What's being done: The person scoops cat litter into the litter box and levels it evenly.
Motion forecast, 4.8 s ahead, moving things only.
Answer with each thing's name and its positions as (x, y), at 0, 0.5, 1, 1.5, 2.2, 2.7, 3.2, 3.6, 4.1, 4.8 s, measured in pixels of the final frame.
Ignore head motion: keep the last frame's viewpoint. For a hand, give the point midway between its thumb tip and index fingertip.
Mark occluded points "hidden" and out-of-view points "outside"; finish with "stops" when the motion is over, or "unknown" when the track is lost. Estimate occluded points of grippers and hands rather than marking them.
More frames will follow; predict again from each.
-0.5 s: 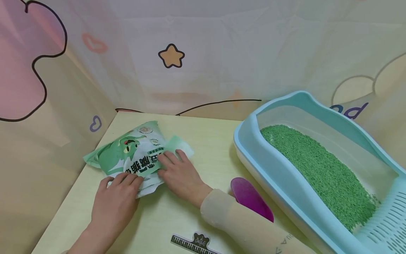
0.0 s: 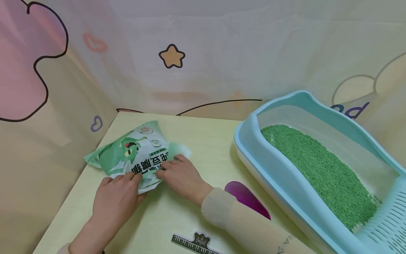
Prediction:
black and white sealing clip: (196, 245) (196, 245) (196, 245) (196, 245) (196, 246) (191, 240) (173, 195) (162, 192) (154, 194) (138, 199)
right hand: (168, 172) (169, 171) (171, 179) (193, 217) (200, 233) (193, 227) (180, 197) (172, 191) (164, 191) (152, 193)

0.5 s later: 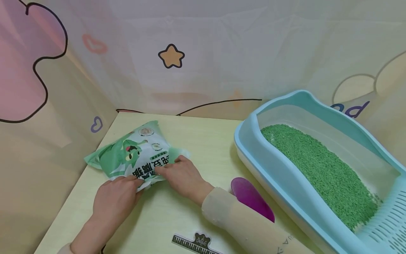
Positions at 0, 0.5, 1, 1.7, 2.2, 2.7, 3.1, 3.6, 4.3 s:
black and white sealing clip: (197, 245) (197, 245) (197, 245) (197, 246) (191, 240) (173, 196) (162, 192) (154, 195) (138, 200)
right hand: (169, 171) (171, 179) (194, 217) (201, 233) (193, 227) (180, 197) (172, 191) (164, 191) (152, 193)

